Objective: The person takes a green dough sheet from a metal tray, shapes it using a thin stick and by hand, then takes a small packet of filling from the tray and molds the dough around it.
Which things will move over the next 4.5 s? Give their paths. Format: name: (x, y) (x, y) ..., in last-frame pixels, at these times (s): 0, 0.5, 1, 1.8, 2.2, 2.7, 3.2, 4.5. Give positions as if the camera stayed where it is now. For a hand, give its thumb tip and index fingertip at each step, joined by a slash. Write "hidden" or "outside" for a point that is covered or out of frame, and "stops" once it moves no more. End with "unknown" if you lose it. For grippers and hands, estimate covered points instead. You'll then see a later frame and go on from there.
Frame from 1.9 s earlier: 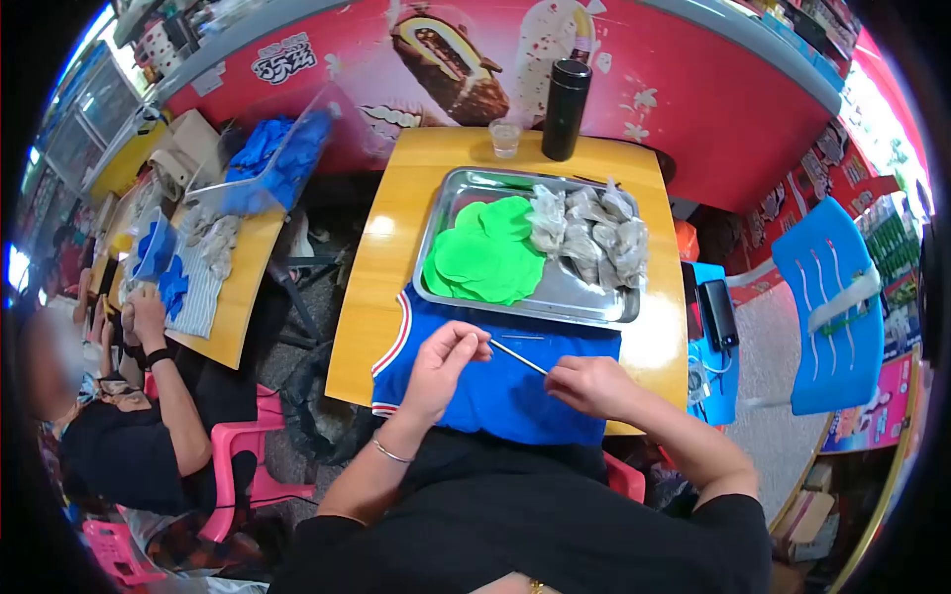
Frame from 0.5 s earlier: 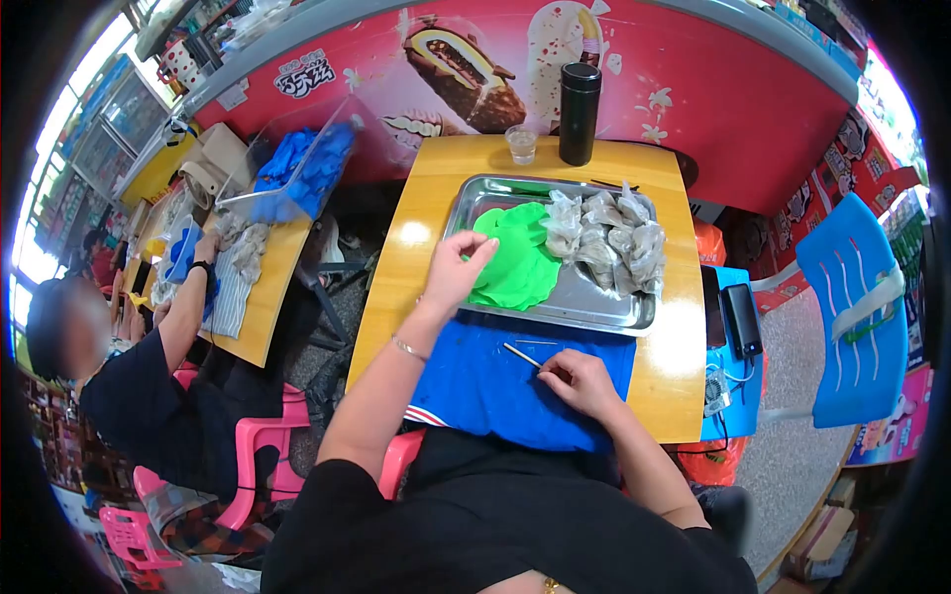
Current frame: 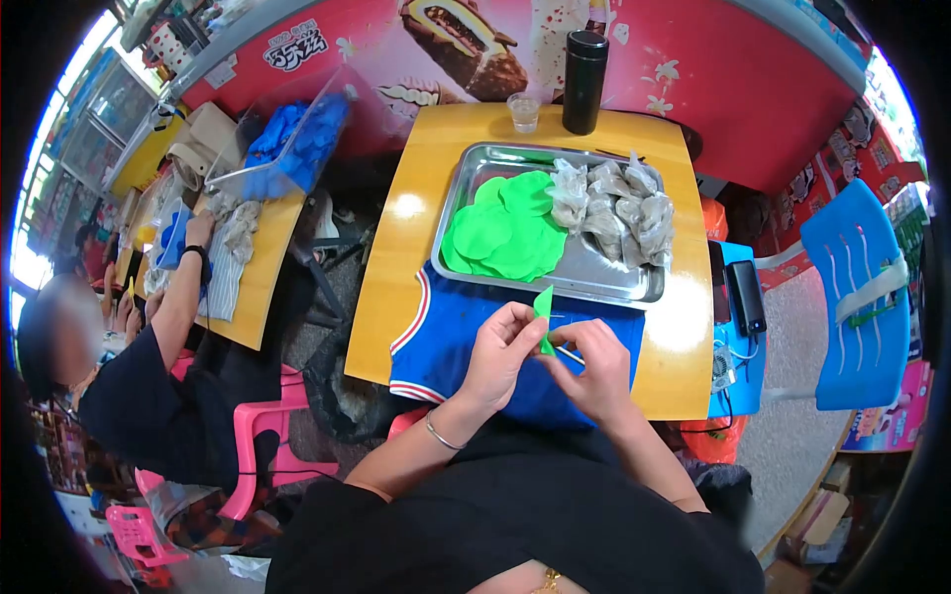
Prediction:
green round dough sheet: (544, 319) (543, 339) (550, 340) (548, 356) (556, 330) (559, 327) (563, 338) (553, 318)
left hand: (540, 319)/(538, 323) (543, 339)/(526, 299) (547, 353)/(523, 330) (543, 353)/(539, 346) (542, 345)/(539, 341) (551, 344)/(548, 342) (560, 353)/(553, 350) (563, 337)/(556, 335)
right hand: (549, 354)/(560, 338) (566, 343)/(568, 348) (562, 349)/(575, 356) (548, 359)/(562, 361) (555, 355)/(564, 354) (567, 344)/(577, 334) (564, 344)/(573, 327) (570, 330)/(566, 313)

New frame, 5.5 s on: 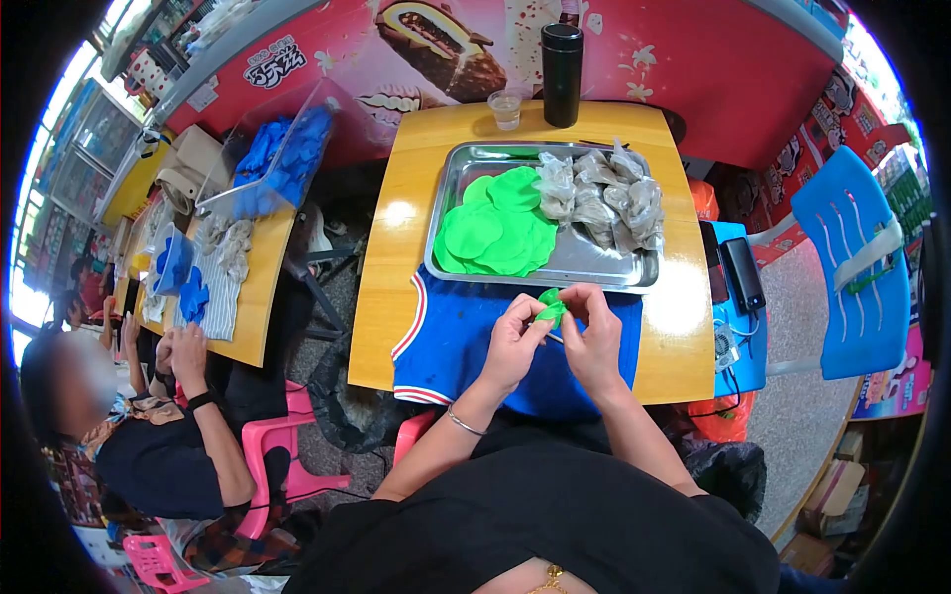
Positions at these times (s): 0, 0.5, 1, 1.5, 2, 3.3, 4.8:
green round dough sheet: (551, 307) (553, 317) (560, 336) (560, 335) (556, 336) (536, 335) (550, 333)
left hand: (553, 320)/(552, 324) (548, 315)/(537, 316) (553, 327)/(560, 329) (541, 331)/(549, 330) (539, 336)/(552, 332) (523, 329)/(534, 334) (535, 325)/(527, 320)
right hand: (563, 311)/(568, 296) (564, 323)/(569, 310) (575, 333)/(568, 322) (570, 319)/(567, 319) (570, 320)/(566, 307) (551, 330)/(560, 328) (552, 339)/(561, 340)

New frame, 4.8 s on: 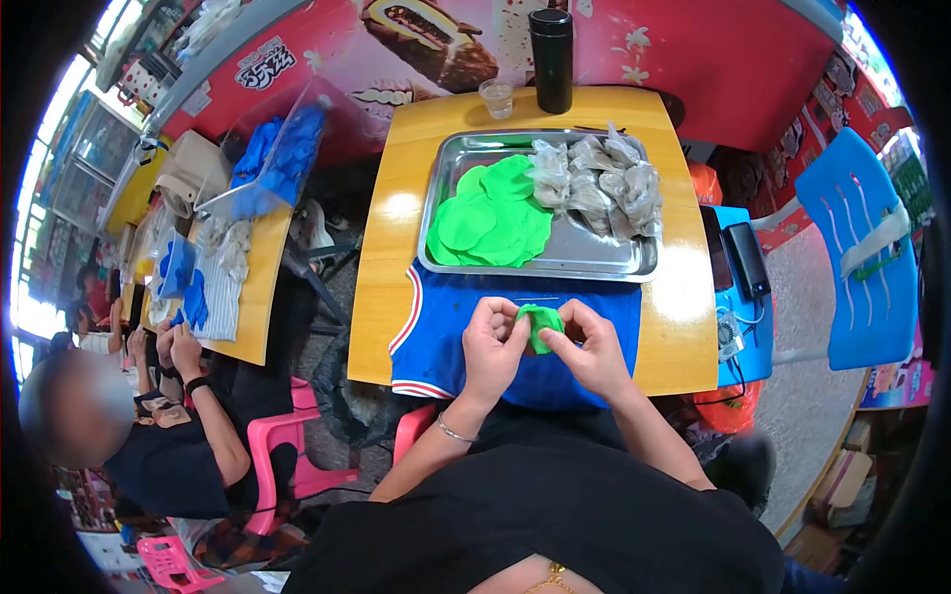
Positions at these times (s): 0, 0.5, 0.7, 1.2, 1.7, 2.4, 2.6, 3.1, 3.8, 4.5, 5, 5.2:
green round dough sheet: (541, 325) (537, 321) (534, 328) (547, 320) (510, 346) (500, 353) (501, 355) (509, 355) (513, 352) (504, 343) (482, 335) (505, 341)
left hand: (527, 318)/(518, 312) (502, 314)/(512, 324) (496, 310)/(507, 326) (525, 329)/(524, 316) (500, 326)/(505, 325) (497, 331)/(492, 320) (498, 332)/(491, 318) (501, 329)/(497, 316) (500, 327)/(500, 318) (481, 325)/(474, 315) (457, 314)/(451, 307) (480, 326)/(471, 315)
right hand: (543, 332)/(553, 332) (552, 312)/(558, 317) (548, 324)/(557, 327) (542, 337)/(558, 293) (529, 360)/(529, 352) (518, 367)/(516, 343) (514, 359)/(514, 343) (523, 358)/(527, 349) (539, 352)/(539, 347) (512, 360)/(522, 350) (536, 344)/(555, 342) (510, 364)/(529, 355)

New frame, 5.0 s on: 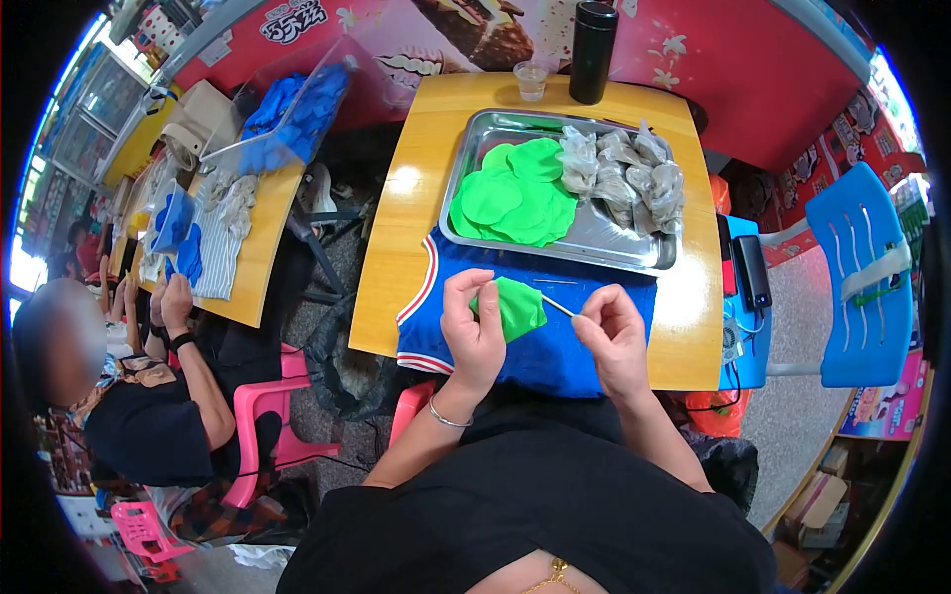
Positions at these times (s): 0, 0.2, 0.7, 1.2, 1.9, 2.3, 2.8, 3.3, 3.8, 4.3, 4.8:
green round dough sheet: (516, 307) (537, 317) (544, 320) (519, 315) (532, 317) (522, 312) (562, 324) (597, 352) (597, 385) (609, 354) (662, 317)
thin wooden stick: (557, 304) (557, 304) (557, 304) (549, 297) (566, 328) (568, 322) (587, 337) (610, 371) (613, 405) (621, 370) hidden
left hand: (493, 283)/(486, 276) (514, 299)/(506, 286) (521, 296)/(508, 283) (491, 304)/(488, 288) (512, 314)/(513, 303) (506, 312)/(508, 294) (539, 327)/(548, 311) (581, 348)/(586, 339) (590, 380)/(599, 364) (614, 341)/(616, 330) (679, 302)/(679, 295)
right hand: (570, 322)/(590, 322) (539, 341)/(557, 333) (590, 311)/(581, 330) (576, 315)/(575, 301) (572, 333)/(570, 321) (584, 338)/(581, 332) (594, 341)/(590, 332) (611, 378)/(598, 372) (615, 406)/(604, 403) (631, 373)/(616, 374) (678, 335)/(671, 332)

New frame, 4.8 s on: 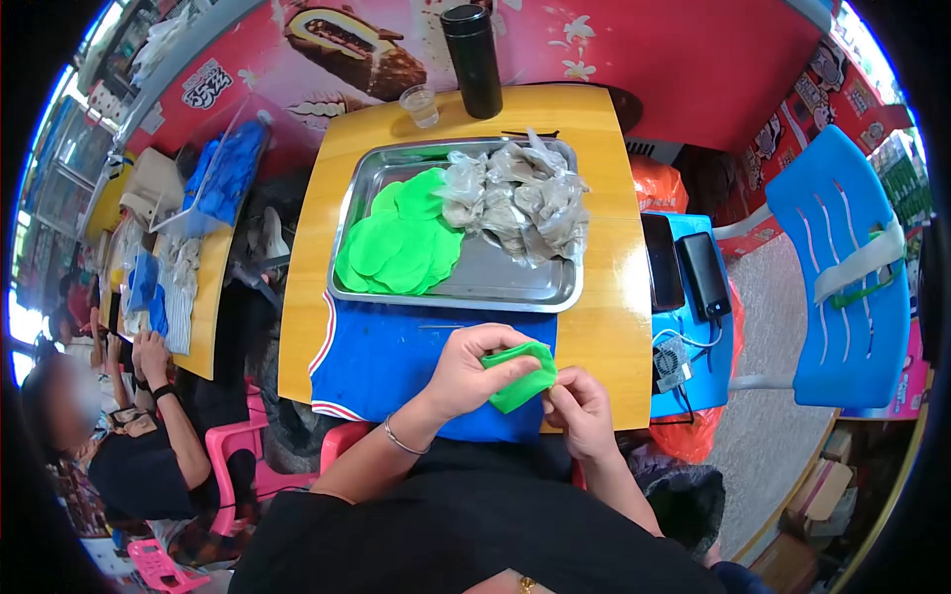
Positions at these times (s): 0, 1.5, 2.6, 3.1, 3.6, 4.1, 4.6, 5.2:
green round dough sheet: (522, 376) (427, 371) (418, 380) (408, 379) (413, 386) (407, 390) (412, 394) (414, 397)
left hand: (532, 363)/(537, 352) (386, 384)/(391, 370) (380, 387)/(391, 377) (370, 386)/(376, 368) (380, 385)/(383, 373) (367, 383)/(372, 373) (380, 390)/(386, 378) (383, 394)/(390, 382)
right hand: (554, 390)/(545, 388) (440, 390)/(442, 386) (432, 396)/(432, 386) (431, 395)/(429, 388) (431, 394)/(427, 383) (432, 397)/(429, 393) (431, 405)/(428, 396) (437, 401)/(442, 401)

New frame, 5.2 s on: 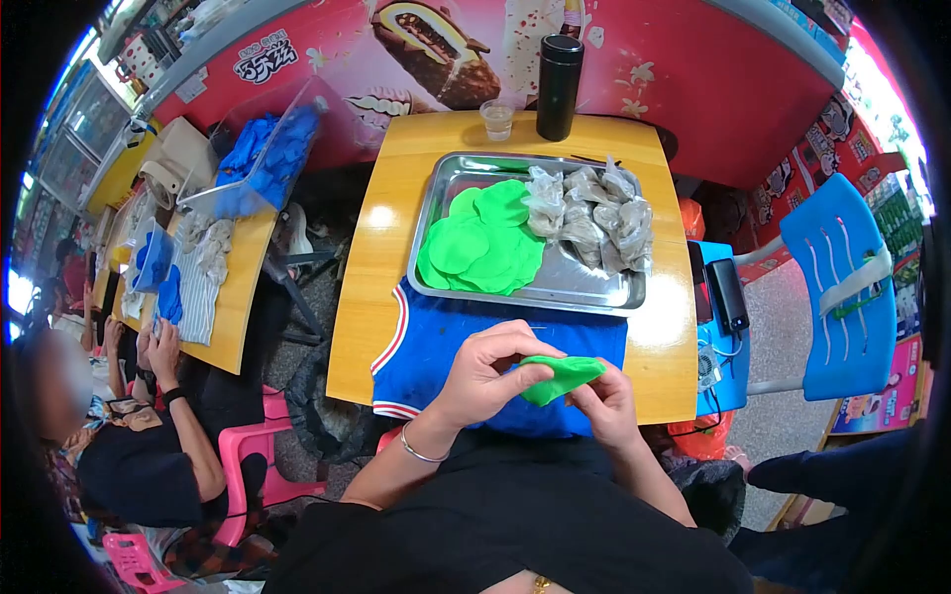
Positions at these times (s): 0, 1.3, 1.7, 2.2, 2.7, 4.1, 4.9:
green round dough sheet: (562, 377) (551, 380) (547, 381) (537, 380) (536, 375) (525, 356) (521, 358)
left hand: (550, 372)/(554, 360) (546, 366)/(552, 351) (542, 369)/(551, 354) (533, 363)/(542, 348) (525, 360)/(531, 352) (510, 330)/(521, 327) (516, 345)/(514, 339)
right hand: (569, 384)/(572, 384) (574, 386)/(573, 386) (572, 387)/(571, 389) (562, 388)/(559, 387) (562, 382)/(560, 380) (558, 368)/(551, 366) (544, 383)/(544, 358)

